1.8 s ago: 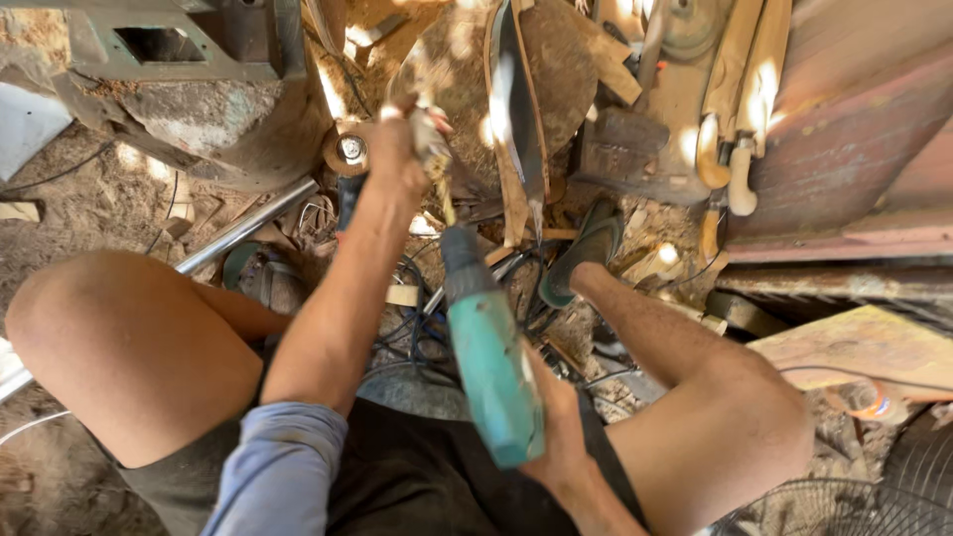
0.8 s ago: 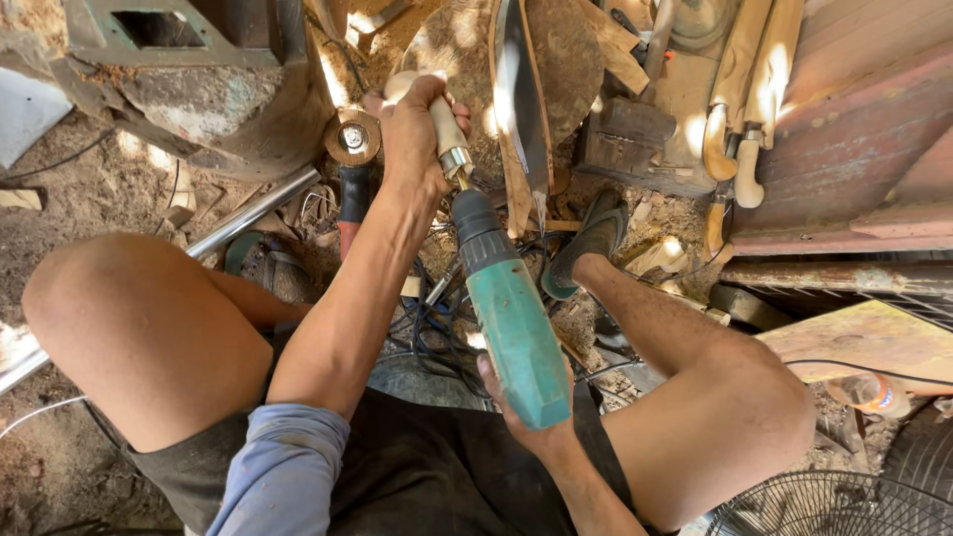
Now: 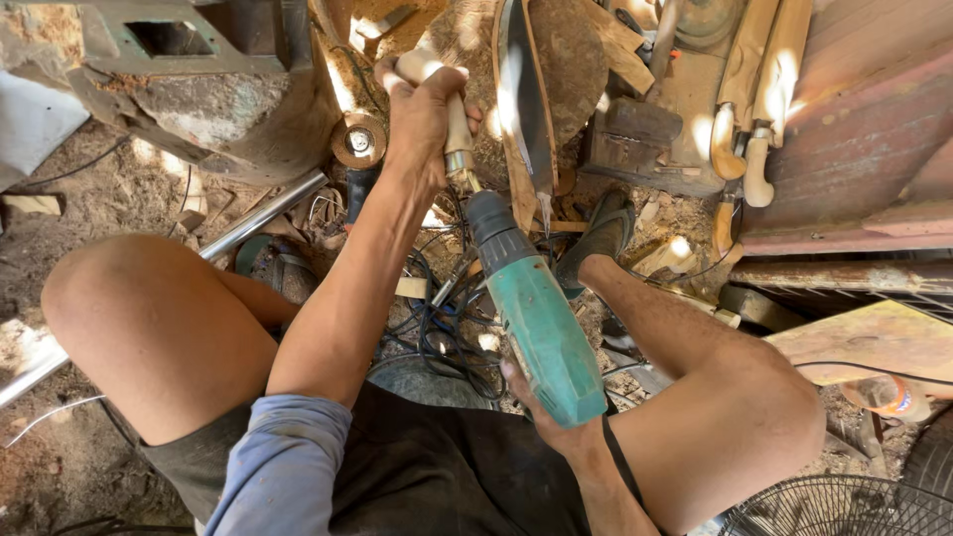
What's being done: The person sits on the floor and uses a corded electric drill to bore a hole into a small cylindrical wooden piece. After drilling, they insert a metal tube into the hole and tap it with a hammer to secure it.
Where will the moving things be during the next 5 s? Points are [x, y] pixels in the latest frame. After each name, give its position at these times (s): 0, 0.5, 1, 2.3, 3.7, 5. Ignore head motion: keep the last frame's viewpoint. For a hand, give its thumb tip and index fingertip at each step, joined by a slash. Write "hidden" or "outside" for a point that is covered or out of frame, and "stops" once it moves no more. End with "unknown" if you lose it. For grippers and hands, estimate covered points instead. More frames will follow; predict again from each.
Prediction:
teal corded electric drill: [536, 317] [652, 241] [621, 105] [645, 149] [647, 123] [629, 149]
wooden handle with metal ferrule: [451, 116] [379, 111] [433, 189] [492, 176] [486, 169] [506, 41]
left hand: [459, 74]/[428, 66] [384, 141]/[374, 78] [419, 173]/[447, 180] [501, 196]/[500, 150] [516, 189]/[487, 160] [489, 3]/[504, 5]
right hand: [507, 362]/[523, 333] [602, 280]/[622, 254] [603, 162]/[635, 113] [622, 191]/[656, 161] [556, 128]/[574, 122] [588, 197]/[640, 177]

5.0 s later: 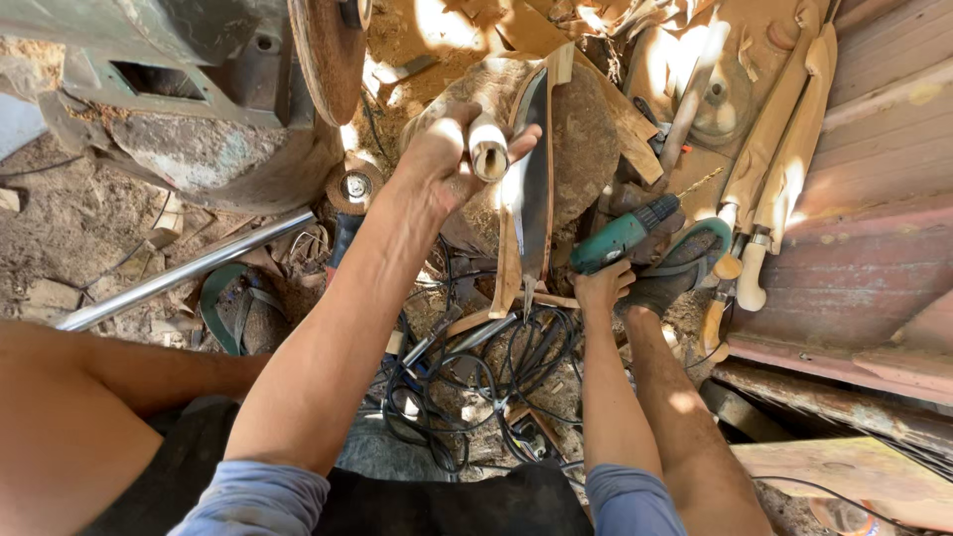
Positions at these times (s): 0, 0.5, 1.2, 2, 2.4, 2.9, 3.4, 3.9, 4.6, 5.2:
teal corded electric drill: [618, 238] [634, 236] [549, 490] [549, 465] [550, 470] [552, 458] [548, 519] [534, 452] [529, 468] [529, 464]
wooden handle with metal ferrule: [485, 144] [470, 140] [475, 132] [504, 168] [501, 172] [499, 172] [473, 152] [490, 185] [484, 190] [475, 194]
left hand: [469, 107]/[488, 106] [467, 90]/[482, 86] [479, 89]/[488, 78] [521, 131]/[474, 85] [508, 126]/[486, 99] [503, 132]/[479, 112] [480, 103]/[485, 106] [500, 142]/[473, 106] [487, 147]/[463, 124] [487, 157]/[467, 125]
right hand: [571, 278]/[628, 264] [595, 255]/[637, 235] [504, 511]/[520, 488] [495, 481]/[510, 458] [489, 491]/[502, 468] [485, 498]/[494, 474] outside/[509, 496] [475, 489]/[487, 460] [473, 501]/[486, 473] [475, 509]/[488, 478]

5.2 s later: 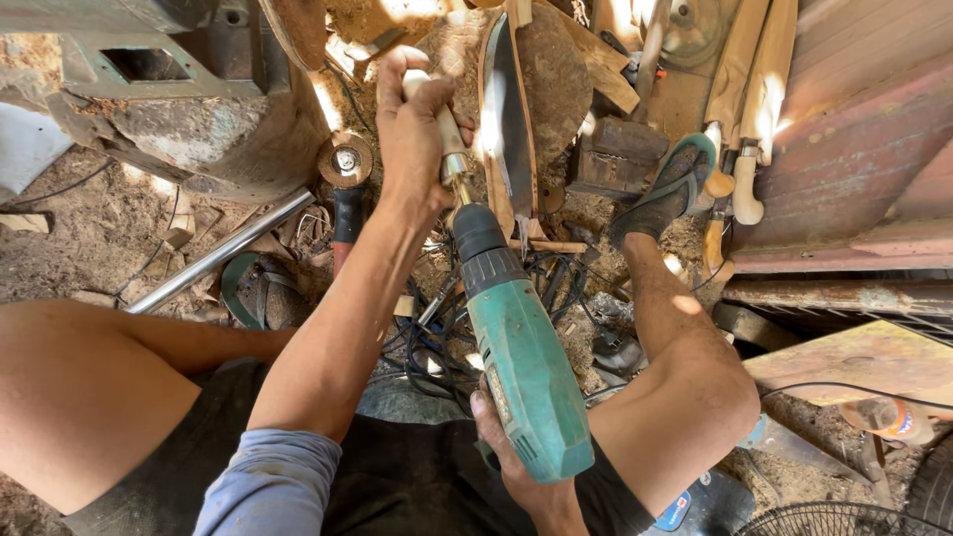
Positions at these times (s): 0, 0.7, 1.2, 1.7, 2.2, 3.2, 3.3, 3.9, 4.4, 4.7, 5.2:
teal corded electric drill: [520, 350] [527, 350] [524, 355] [728, 133] [705, 144] [696, 157] stops
wooden handle with metal ferrule: [444, 127] [445, 127] [427, 123] [460, 155] [471, 215] [488, 179] [482, 187] [458, 219] [435, 246] [437, 248] [425, 251]
curved steel machete blade: [508, 119] [508, 119] [508, 119] [508, 119] [508, 119] [508, 119] [508, 119] [515, 132] [514, 149] [518, 135] [520, 144]
left hand: [448, 87]/[427, 62] [441, 88]/[408, 60] [418, 86]/[401, 54] [475, 171]/[459, 134] [450, 190]/[465, 184] [470, 208]/[464, 188] [466, 202]/[462, 194] [457, 245]/[458, 202] [437, 269]/[441, 228] [428, 273]/[439, 230] [437, 275]/[436, 234]
right hand: [478, 402]/[488, 377] [487, 397]/[495, 372] [484, 401]/[491, 375] [697, 184]/[715, 147] [696, 177]/[730, 125] [634, 120]/[658, 92] [545, 136]/[575, 111] [510, 155]/[550, 140] [503, 169]/[558, 145] [500, 165]/[553, 146] [502, 176]/[550, 157]

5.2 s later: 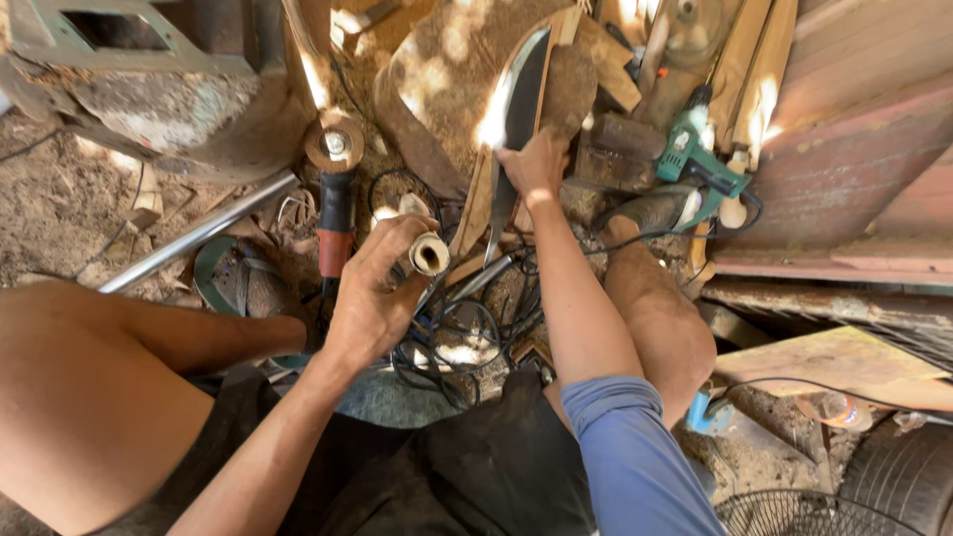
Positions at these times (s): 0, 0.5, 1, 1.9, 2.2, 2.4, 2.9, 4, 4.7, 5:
wooden handle with metal ferrule: [424, 250] [408, 242] [418, 257] [423, 278] [427, 275] [435, 273] [533, 82] [492, 111] [519, 191] [519, 196]
curved steel machete blade: [517, 122] [513, 129] [582, 85] [636, 129] [628, 130] [597, 127] [600, 18] outside outside outside
left hand: [435, 276]/[438, 232] [432, 270]/[418, 230] [436, 288]/[420, 233] [453, 296]/[442, 243] [458, 297]/[449, 247] [464, 290]/[452, 244] [538, 117]/[540, 60] outside outside outside
right hand: [496, 155]/[546, 137] [492, 214]/[549, 181] [561, 174]/[570, 162] [502, 225]/[513, 216] [491, 236]/[500, 228] [487, 229]/[497, 220] outside [471, 153]/[486, 99] [577, 284]/[515, 197] [542, 272]/[508, 216]

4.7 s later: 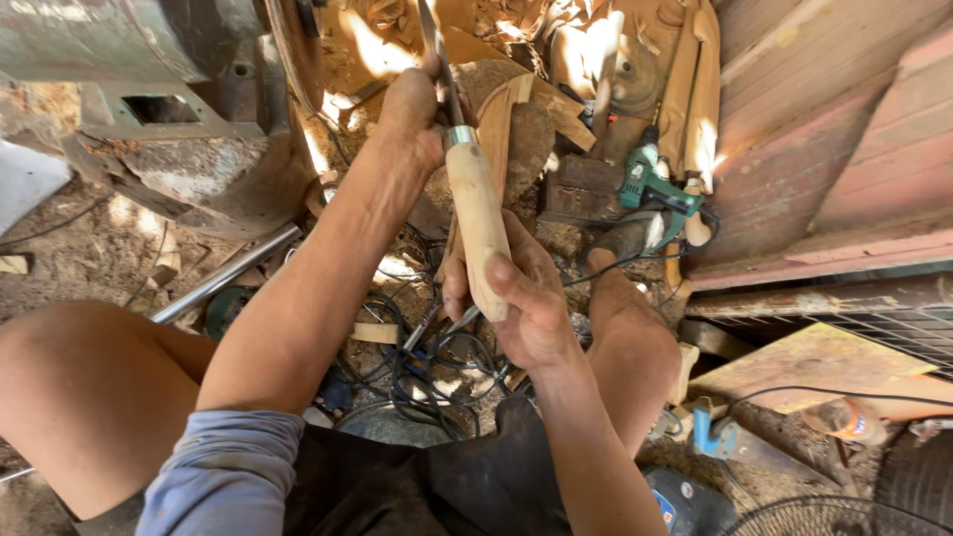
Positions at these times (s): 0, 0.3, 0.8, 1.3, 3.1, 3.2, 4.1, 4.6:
wooden handle with metal ferrule: [478, 220] [478, 225] [487, 234] [490, 239] [494, 131] [481, 151] [496, 173] [499, 197]
curved steel machete blade: [441, 52] [443, 62] [480, 107] [502, 133] hidden hidden outside [451, 18]
left hand: [427, 52]/[454, 73] [454, 40]/[460, 69] [500, 35]/[494, 49] [535, 59]/[533, 62] unknown
right hand: [503, 257]/[465, 212] [483, 257]/[462, 227] [452, 246]/[463, 205] [452, 244]/[469, 229] [460, 140]/[474, 118] [451, 141]/[467, 125] [562, 137]/[472, 159] [541, 198]/[475, 206]

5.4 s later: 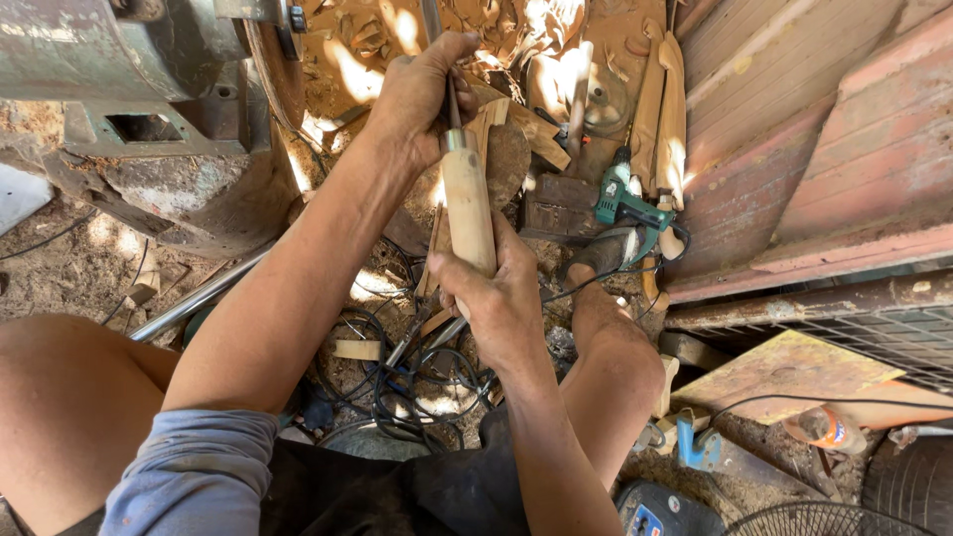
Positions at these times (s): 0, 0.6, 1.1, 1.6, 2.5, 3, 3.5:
wooden handle with metal ferrule: [468, 216] [472, 206] [498, 237] [493, 232] [462, 275] stops
curved steel machete blade: [441, 52] [439, 66] [495, 51] [465, 91] [437, 105] [455, 151] [454, 152]
left hand: [471, 40]/[464, 56] [453, 38]/[457, 60] outside/[472, 1] [447, 52]/[466, 80] [413, 11]/[444, 60] [448, 26]/[450, 51] [453, 44]/[436, 67]
right hand: [441, 254]/[446, 214] [539, 189]/[445, 199] [516, 204]/[467, 184] [514, 197]/[453, 205] [442, 266]/[431, 252] [420, 282]/[434, 269] [422, 288]/[432, 270]

